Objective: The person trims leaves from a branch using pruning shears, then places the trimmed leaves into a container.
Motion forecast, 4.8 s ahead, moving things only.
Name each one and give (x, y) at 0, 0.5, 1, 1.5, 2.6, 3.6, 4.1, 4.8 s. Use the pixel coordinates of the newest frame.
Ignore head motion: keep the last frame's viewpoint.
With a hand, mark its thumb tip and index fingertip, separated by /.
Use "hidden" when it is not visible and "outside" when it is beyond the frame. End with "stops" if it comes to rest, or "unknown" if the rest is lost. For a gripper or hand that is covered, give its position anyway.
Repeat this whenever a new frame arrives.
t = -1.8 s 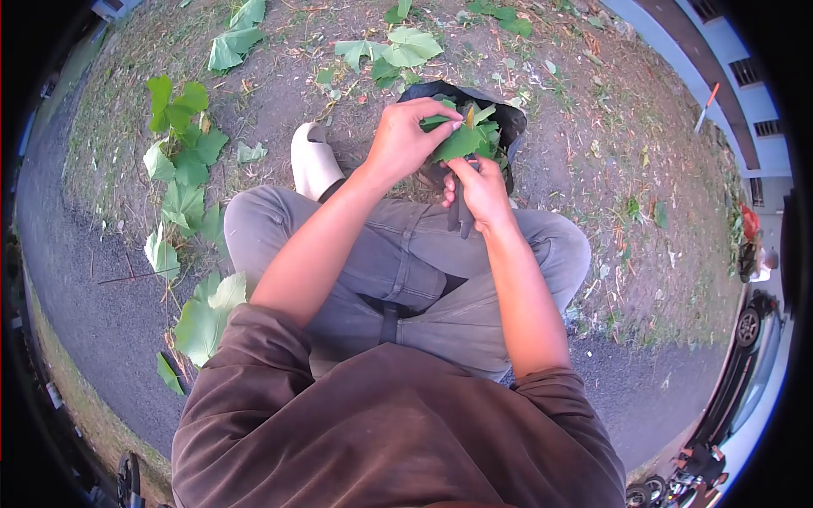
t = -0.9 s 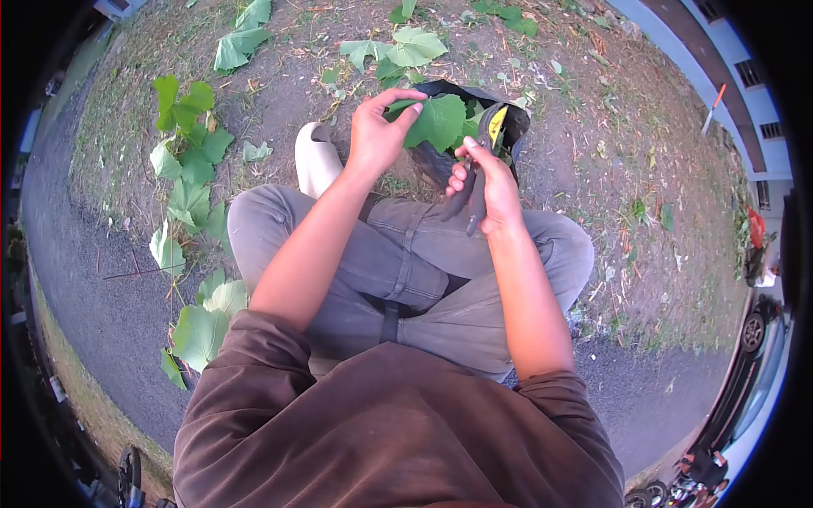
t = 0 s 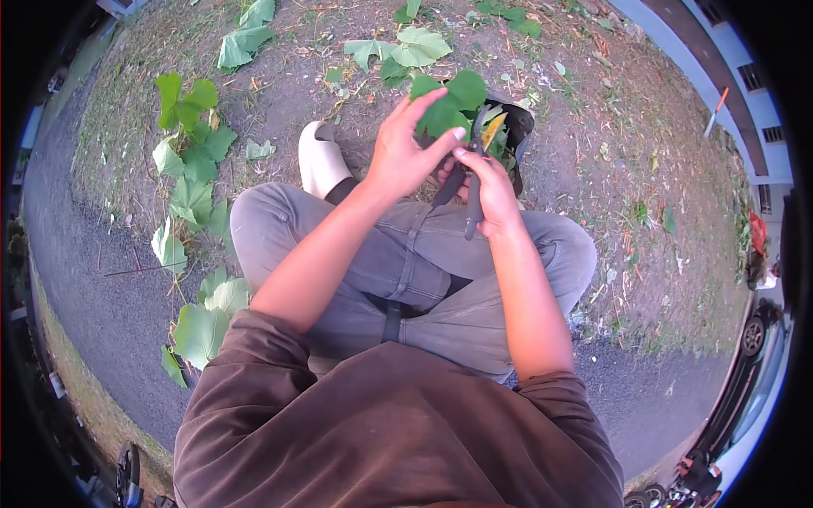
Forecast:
pruning shears with yellow blade: (475, 154) (461, 157) (468, 157) (462, 160) (476, 158) (463, 167) stops
broad green leaf: (451, 103) (442, 101) (438, 99) (416, 106) (432, 133) (418, 124) (424, 114) (429, 115)
left hand: (459, 133)/(443, 91) (457, 138)/(432, 94) (429, 112)/(424, 90) (409, 98)/(395, 59) (419, 133)/(427, 126) (426, 132)/(430, 121) (425, 122)/(434, 113) (432, 129)/(436, 118)
right hand: (460, 151)/(453, 151) (444, 166)/(438, 155) (460, 156)/(443, 147) (447, 161)/(434, 153) (465, 164)/(454, 127) (452, 177)/(444, 134) (447, 178)/(439, 140) (450, 174)/(444, 143)

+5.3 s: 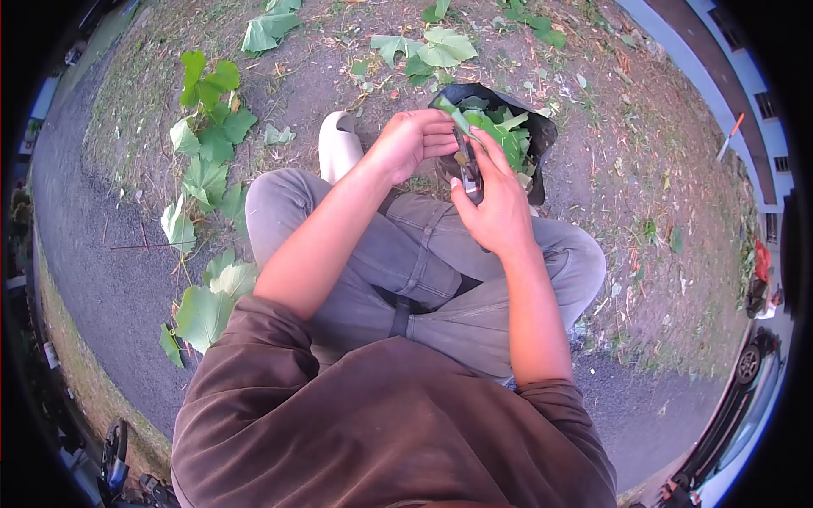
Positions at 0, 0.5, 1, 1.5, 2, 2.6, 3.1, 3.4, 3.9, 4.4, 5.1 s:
pruning shears with yellow blade: (470, 173) (484, 175) (481, 168) (471, 168) (478, 177) (486, 175) (486, 168) (495, 164) (478, 174) (482, 173) (494, 167)
broad green leaf: (457, 117) (449, 108) (446, 114) (450, 110) (450, 104) (481, 136) (473, 130) (458, 114) (470, 128) (474, 134) (466, 120)
left hand: (446, 115)/(451, 119) (435, 102)/(438, 93) (450, 118)/(450, 105) (452, 114)/(465, 116) (442, 103)/(447, 99) (476, 136)/(474, 125) (473, 130)/(474, 118) (458, 115)/(455, 102) (467, 127)/(461, 117) (474, 136)/(470, 126) (454, 114)/(458, 109)
right hand: (458, 182)/(476, 141) (467, 182)/(476, 148) (464, 178)/(476, 151) (461, 183)/(474, 143) (470, 167)/(456, 152) (471, 164)/(463, 165) (462, 161)/(460, 164) (495, 147)/(471, 145) (458, 167)/(453, 162) (459, 163)/(460, 169) (514, 150)/(479, 144)

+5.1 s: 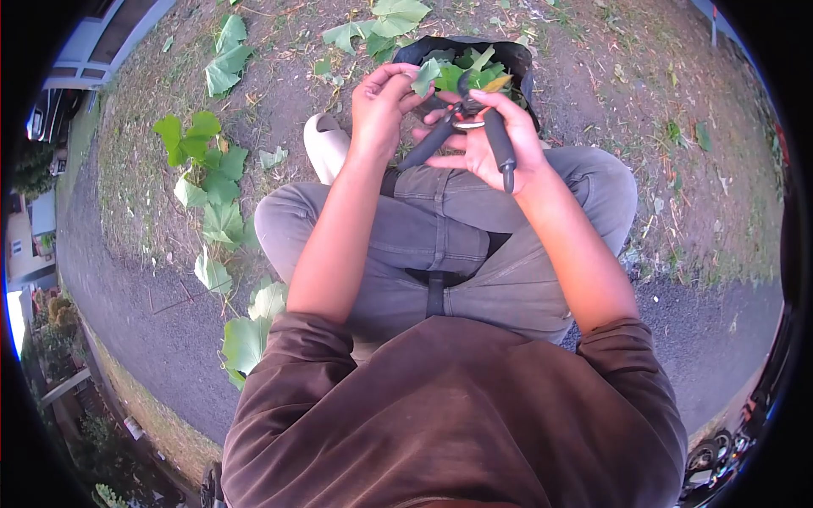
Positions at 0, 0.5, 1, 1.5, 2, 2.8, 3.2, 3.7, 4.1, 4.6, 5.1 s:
pruning shears with yellow blade: (470, 112) (487, 99) (476, 108) (479, 100) (480, 98) (448, 118) (456, 118) stops
broad green leaf: (426, 76) (427, 81) (432, 67) (415, 67) (376, 55) (416, 58) (440, 77) (436, 80) (419, 64) (437, 70) (445, 73)
left hand: (410, 75)/(413, 68) (416, 78)/(416, 72) (430, 79)/(426, 68) (422, 82)/(411, 68) (374, 70)/(369, 59) (404, 69)/(402, 56) (430, 87)/(434, 75) (436, 90)/(437, 72) (414, 72)/(410, 62) (428, 79)/(425, 67) (438, 86)/(441, 74)
right hand: (483, 87)/(445, 94) (496, 84)/(452, 97) (467, 84)/(442, 93) (485, 75)/(448, 93) (487, 113)/(426, 93) (434, 135)/(423, 120) (436, 129)/(436, 127) (434, 121)/(443, 130) (434, 119)/(439, 129) (430, 128)/(437, 134) (437, 122)/(440, 126)

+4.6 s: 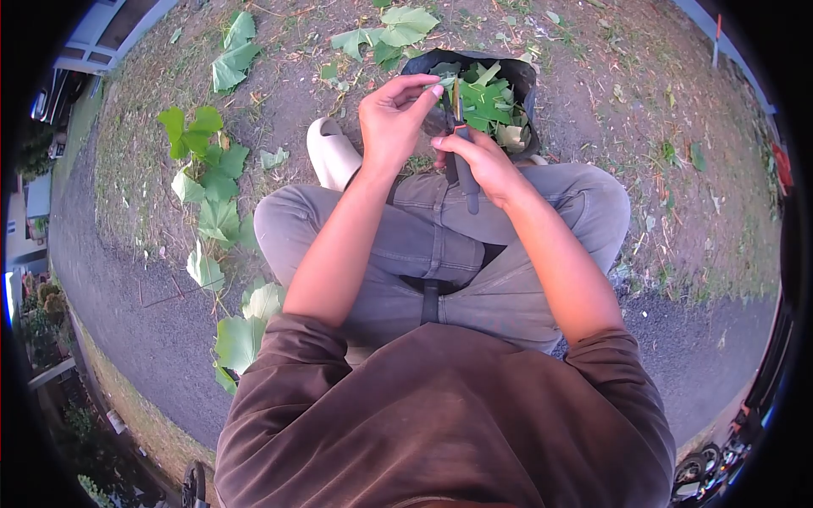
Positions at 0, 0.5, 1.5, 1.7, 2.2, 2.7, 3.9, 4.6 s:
pruning shears with yellow blade: (459, 130) (465, 128) (461, 126) (463, 126) (468, 120) (462, 118) (448, 128) (428, 148)
left hand: (436, 91)/(434, 79) (446, 99)/(449, 87) (440, 92)/(440, 83) (444, 97)/(449, 87) (437, 89)/(442, 77) (451, 94)/(453, 79) (402, 31)/(427, 31) (383, 31)/(352, 24)
right hand: (436, 139)/(441, 145) (443, 133)/(444, 137) (439, 128)/(442, 137) (442, 127)/(445, 137) (450, 115)/(447, 136) (463, 115)/(434, 129) (444, 132)/(422, 142) (415, 164)/(410, 165)

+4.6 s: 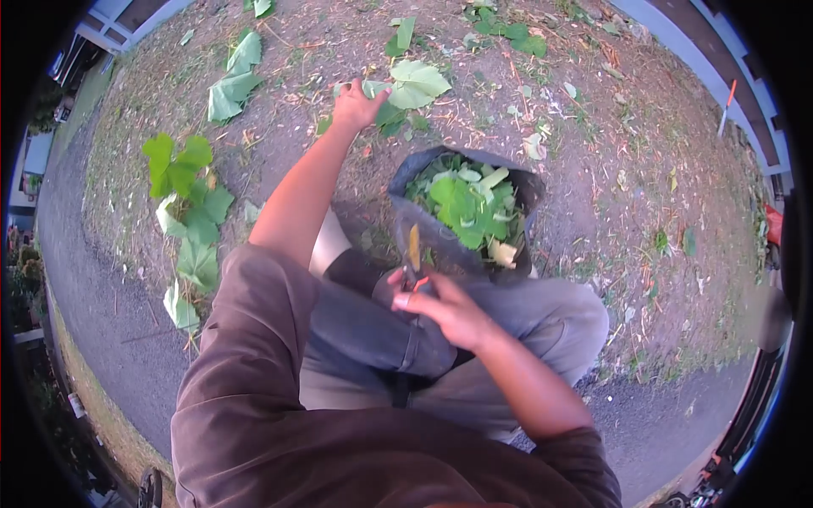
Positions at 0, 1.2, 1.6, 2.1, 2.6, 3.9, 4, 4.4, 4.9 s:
pruning shears with yellow blade: (414, 273) (415, 269) (417, 267) (426, 282) (430, 287) (502, 292) (498, 288) (502, 270) (500, 275)
large pale green leaf on a stem: (418, 84) (416, 84) (387, 76) (393, 134) (413, 153) (444, 193) (448, 207) (431, 209) (417, 222)
small lobed green leaf: (372, 90) (380, 110) (360, 134) (357, 192) stops
left hand: (389, 93)/(359, 76) (390, 90)/(377, 92) (356, 105)/(351, 110) (337, 159)/(340, 154) (326, 167)/(334, 181) (426, 243)/(425, 233) (426, 241)/(423, 231) outside (456, 504)/(503, 479)
right hand: (398, 297)/(394, 283) (399, 285)/(397, 276) (398, 285)/(399, 277) (408, 287)/(409, 280) (416, 297)/(401, 277) (510, 326)/(460, 263) (512, 313)/(462, 256) (517, 283)/(469, 239) (513, 289)/(466, 247)

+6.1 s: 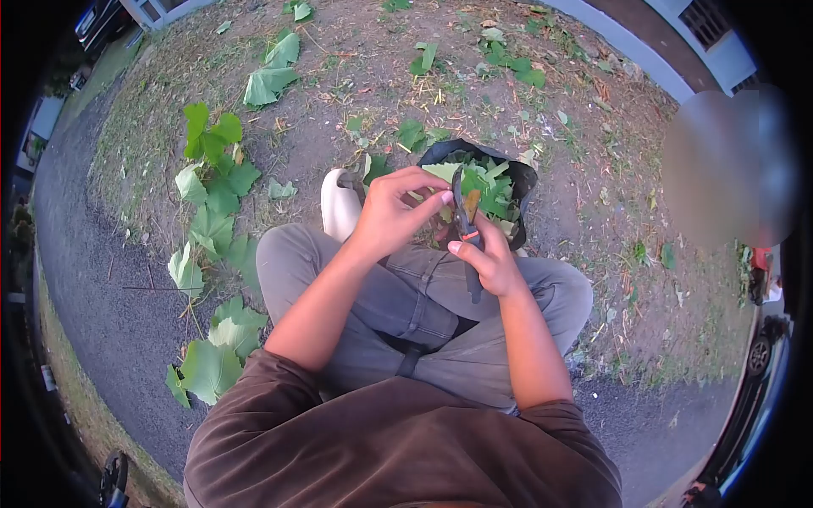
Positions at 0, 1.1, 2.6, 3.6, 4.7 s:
pruning shears with yellow blade: (466, 234) (465, 224) (492, 208) (461, 229) (476, 225)
large pale green leaf on a stem: (441, 175) (406, 225) (406, 225) (422, 203) (437, 190)
small lobed green leaf: (376, 168) (376, 168) (386, 176) (396, 217) (427, 209)
left hand: (445, 195)/(447, 183) (468, 404)/(629, 462) (397, 194)/(389, 173) (416, 220)/(433, 181) (434, 191)/(439, 185)
right hand: (454, 246)/(448, 202) (479, 224)/(439, 204) (501, 210)/(461, 190) (456, 249)/(444, 197) (467, 240)/(462, 189)

